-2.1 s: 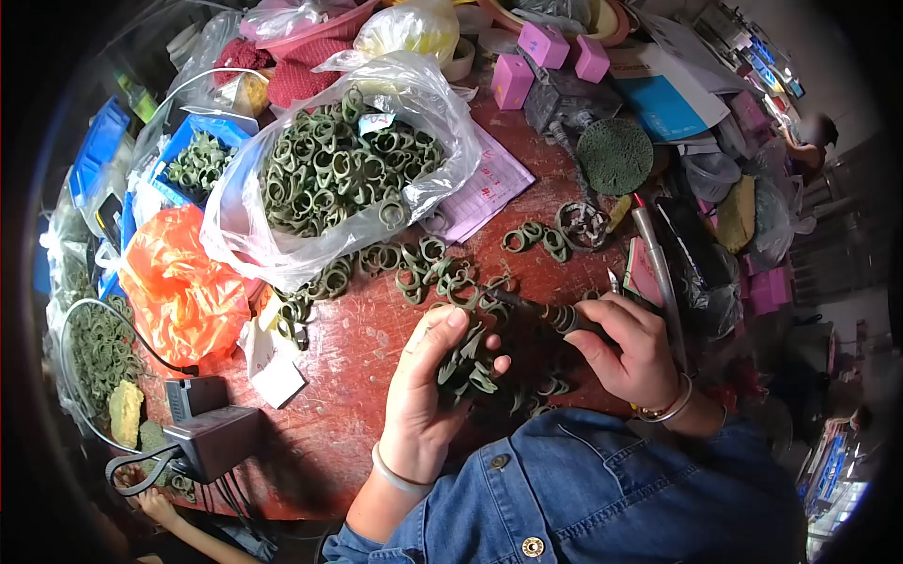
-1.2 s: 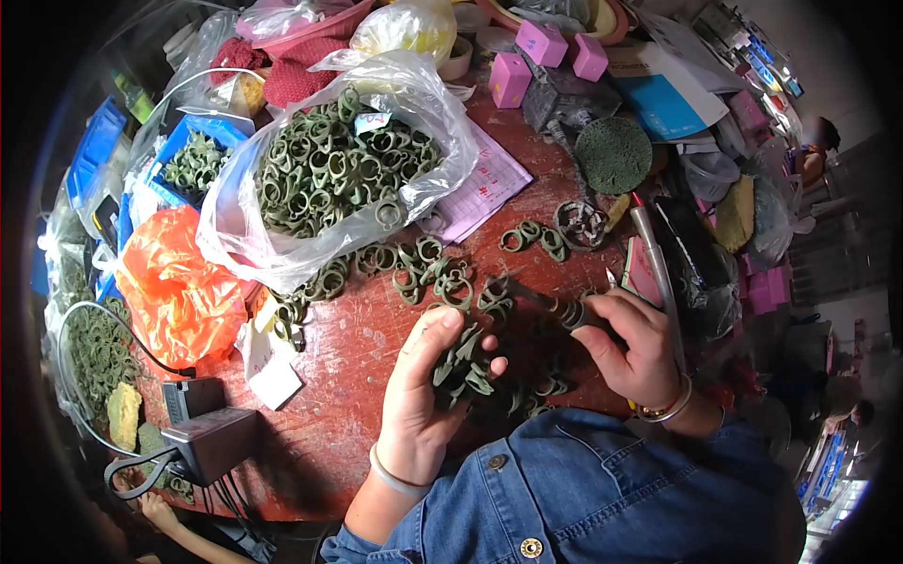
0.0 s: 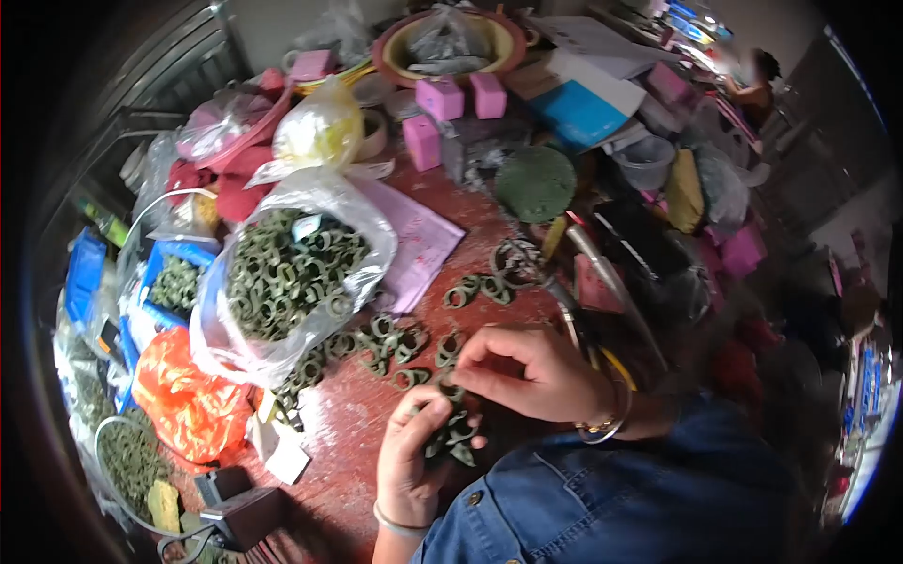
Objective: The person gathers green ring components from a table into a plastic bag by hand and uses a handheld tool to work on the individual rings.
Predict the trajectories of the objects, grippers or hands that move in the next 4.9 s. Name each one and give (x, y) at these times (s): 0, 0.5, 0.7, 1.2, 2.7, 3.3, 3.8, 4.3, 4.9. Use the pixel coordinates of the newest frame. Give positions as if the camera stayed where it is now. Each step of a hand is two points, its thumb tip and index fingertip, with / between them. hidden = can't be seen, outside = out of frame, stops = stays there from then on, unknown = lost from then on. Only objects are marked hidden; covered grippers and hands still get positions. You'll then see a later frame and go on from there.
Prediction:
wooden-handled craft knife: (587, 383) (587, 383) hidden hidden hidden (543, 385) (530, 405) stops
bunch of green rings: (451, 434) (321, 387) (253, 264) hidden hidden hidden hidden hidden hidden
single green ring: (449, 388) (502, 348) (501, 372) (473, 415) (425, 402) stops
left hand: (435, 403)/(444, 400) (268, 342)/(295, 332) (202, 282)/(237, 255) (451, 434)/(448, 384) (397, 403)/(405, 401) (422, 417)/(414, 394) (423, 419)/(419, 391) stops
right hand: (459, 380)/(465, 375) (512, 341)/(516, 343) (503, 375)/(510, 374) (477, 413)/(476, 416) (549, 380)/(541, 377) (496, 397)/(478, 382) (470, 415)/(457, 406) (468, 407)/(452, 397) (466, 408)/(451, 401)

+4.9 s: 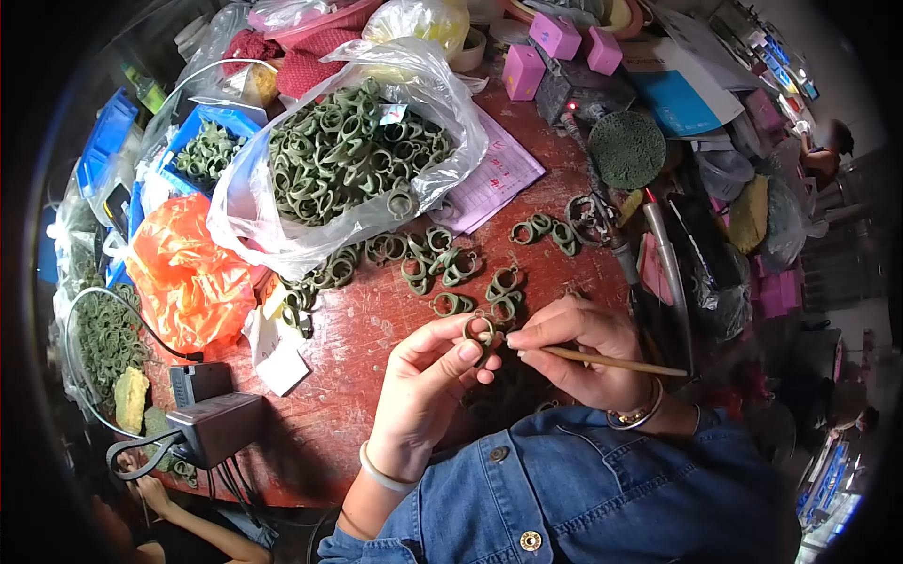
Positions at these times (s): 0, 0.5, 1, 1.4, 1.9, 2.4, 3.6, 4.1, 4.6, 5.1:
wooden-handled craft knife: (593, 358) (594, 358) (604, 340) (596, 340) (591, 342) (593, 333) (585, 331) (589, 338) (590, 352) (615, 317)
single green ring: (480, 336) (476, 336) (470, 331) (477, 331) (475, 329) (476, 329) (468, 342) (472, 346) (467, 335) (464, 349)
left hand: (466, 351)/(475, 321) (456, 345)/(474, 321) (453, 343)/(465, 315) (468, 354)/(465, 315) (466, 352)/(465, 313) (467, 350)/(466, 313) (448, 342)/(475, 316) (455, 347)/(482, 321) (455, 333)/(468, 313) (445, 341)/(475, 323)
right hand: (526, 352)/(519, 339) (524, 354)/(520, 340) (541, 332)/(534, 314) (529, 343)/(519, 330) (526, 351)/(514, 339) (533, 342)/(519, 330) (507, 359)/(497, 341) (513, 354)/(501, 340) (513, 350)/(505, 335) (540, 317)/(528, 300)

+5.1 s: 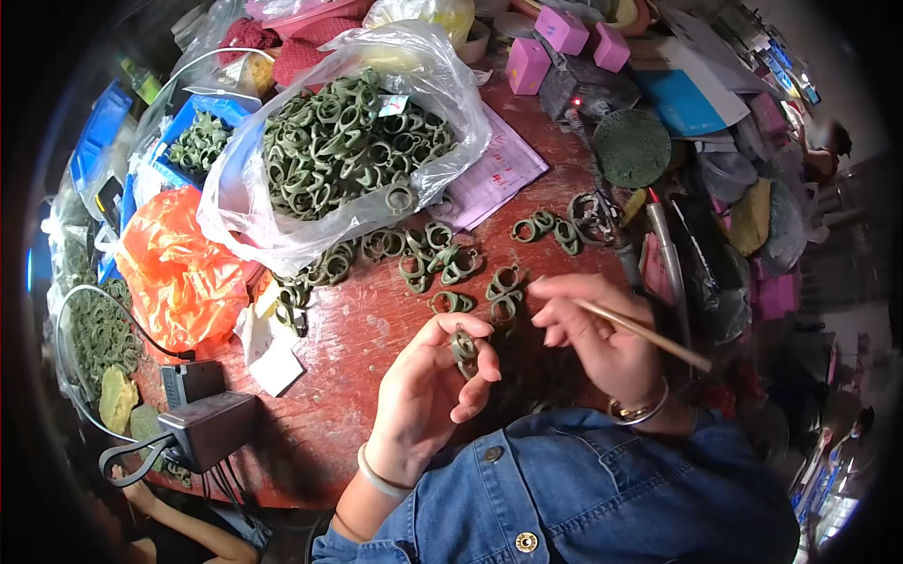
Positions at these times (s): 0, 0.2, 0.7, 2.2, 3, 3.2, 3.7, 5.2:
wooden-handled craft knife: (621, 321) (606, 319) (539, 371) (435, 239) (475, 376) (483, 365) (390, 257) (320, 91)
bunch of green rings: hidden hidden (492, 373) (392, 360) (318, 266) (313, 119) hidden hidden
bunch of green rings: hidden (436, 257) (436, 257) (409, 245) (459, 380) (457, 356) (364, 235) hidden
left hand: (445, 343)/(476, 325) (439, 341)/(469, 326) (390, 311)/(401, 302) (345, 310)/(387, 285) (258, 246)/(280, 204) (264, 115)/(289, 97) (281, 240)/(276, 257) (408, 308)/(360, 262)
right hand: (544, 320)/(532, 302) (567, 319)/(579, 267) (511, 417)/(511, 323) (410, 273)/(406, 211) (457, 409)/(440, 369) (461, 380)/(453, 348) (355, 272)/(368, 235) (278, 96)/(297, 98)

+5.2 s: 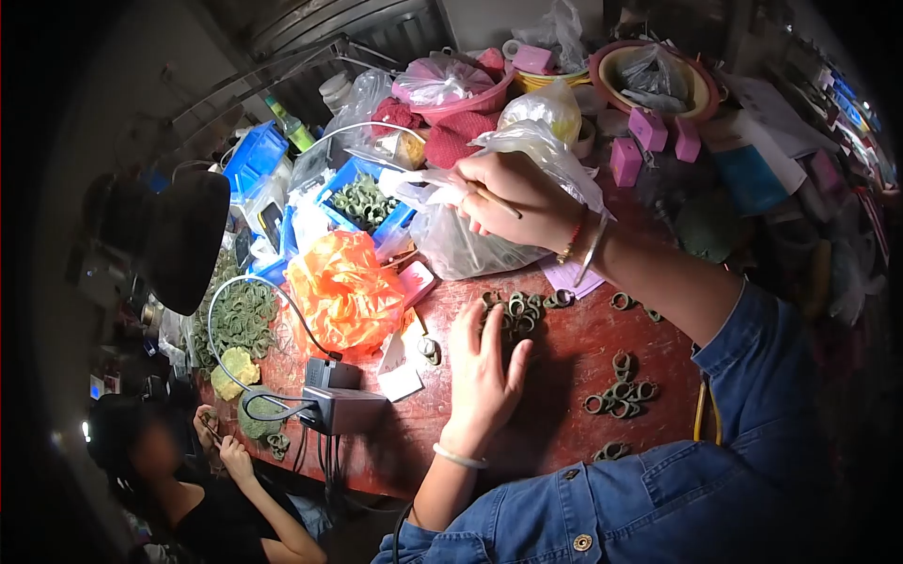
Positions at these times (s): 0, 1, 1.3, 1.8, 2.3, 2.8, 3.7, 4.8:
wooden-handled craft knife: (484, 193) (544, 343) (530, 352) (546, 259) (598, 296) (633, 323) (670, 371) (597, 384)
clear plastic bag of green rings: (487, 214) (503, 211) (503, 211) (499, 205) (511, 220) stops
bunch of green rings: (516, 316) (515, 330) (510, 347) (504, 370) (497, 254) hidden hidden hidden
bunch of green rings: hidden hidden hidden hidden hidden (617, 386) (617, 386) (571, 361)
left hand: (528, 346)/(498, 310) (523, 339)/(501, 310) (485, 330)/(489, 316) (465, 339)/(480, 320) (464, 223)/(479, 208) (528, 328)/(535, 303) (544, 422)/(529, 353) (536, 333)/(572, 334)
right hand: (457, 192)/(468, 194) (539, 353)/(527, 316) (520, 368)/(514, 326) (526, 235)/(520, 204) (526, 382)/(500, 365) (618, 340)/(621, 300) (645, 419)/(657, 346) (566, 395)/(574, 367)

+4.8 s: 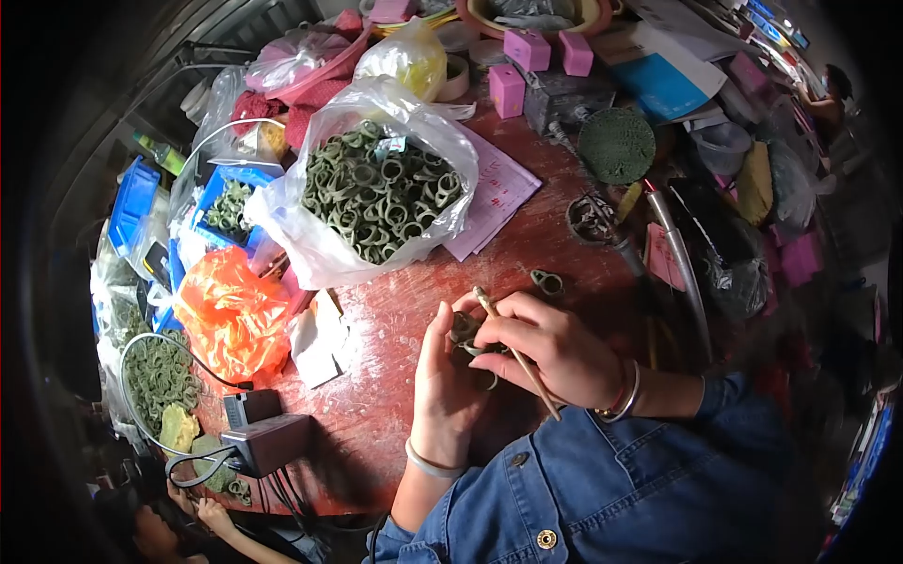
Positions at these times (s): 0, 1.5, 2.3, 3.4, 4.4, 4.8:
wooden-handled craft knife: (516, 352) (589, 326) (589, 322) (592, 329) (617, 317) (562, 326)
left hand: (431, 307)/(475, 298) (474, 325)/(483, 308) (471, 324)/(480, 307) (474, 321)/(479, 304) (331, 268)/(342, 232) (531, 424)/(519, 367)
right hand: (483, 373)/(482, 340) (551, 330)/(530, 326) (554, 323)/(534, 322) (552, 331)/(534, 333) (583, 316)/(571, 306) (549, 330)/(536, 303)

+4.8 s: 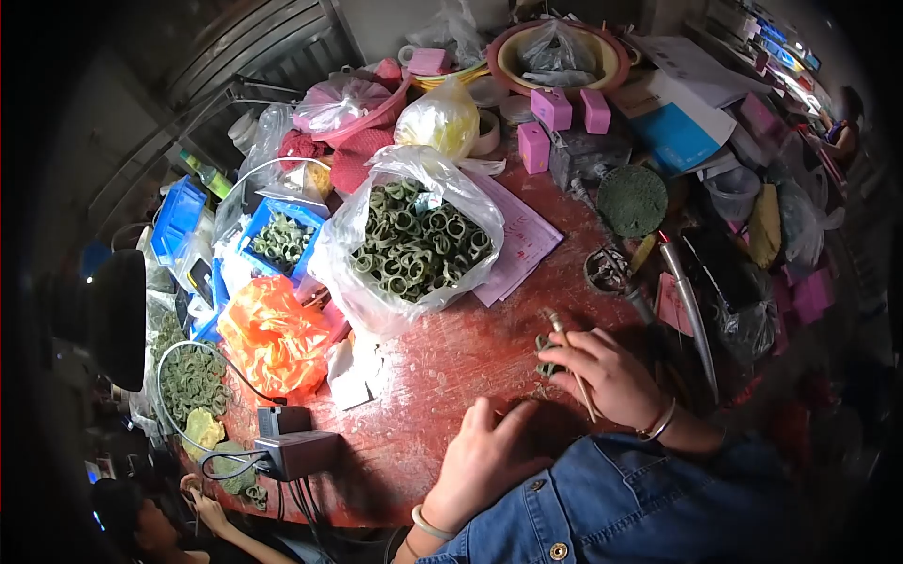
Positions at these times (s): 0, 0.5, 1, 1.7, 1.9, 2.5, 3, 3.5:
wooden-handled craft knife: (573, 367) (588, 398) (589, 394) (566, 370) (590, 368) (558, 394) (574, 377) (575, 393)
small bunch of green rings: (546, 358) (571, 396) (561, 399) (506, 413) (450, 426) (499, 420) (493, 421) (389, 321)
left hand: (541, 453)/(533, 402) (567, 457)/(578, 441) (540, 427)/(539, 415) (481, 388)/(505, 392) (436, 391)/(454, 402) (462, 396)/(503, 378) (466, 396)/(505, 378) (341, 298)/(399, 262)
right hand: (561, 371)/(551, 346) (587, 417)/(579, 396) (573, 413)/(576, 386) (551, 379)/(551, 369) (563, 395)/(571, 369) (534, 429)/(535, 408) (550, 396)/(555, 384) (554, 415)/(555, 403)

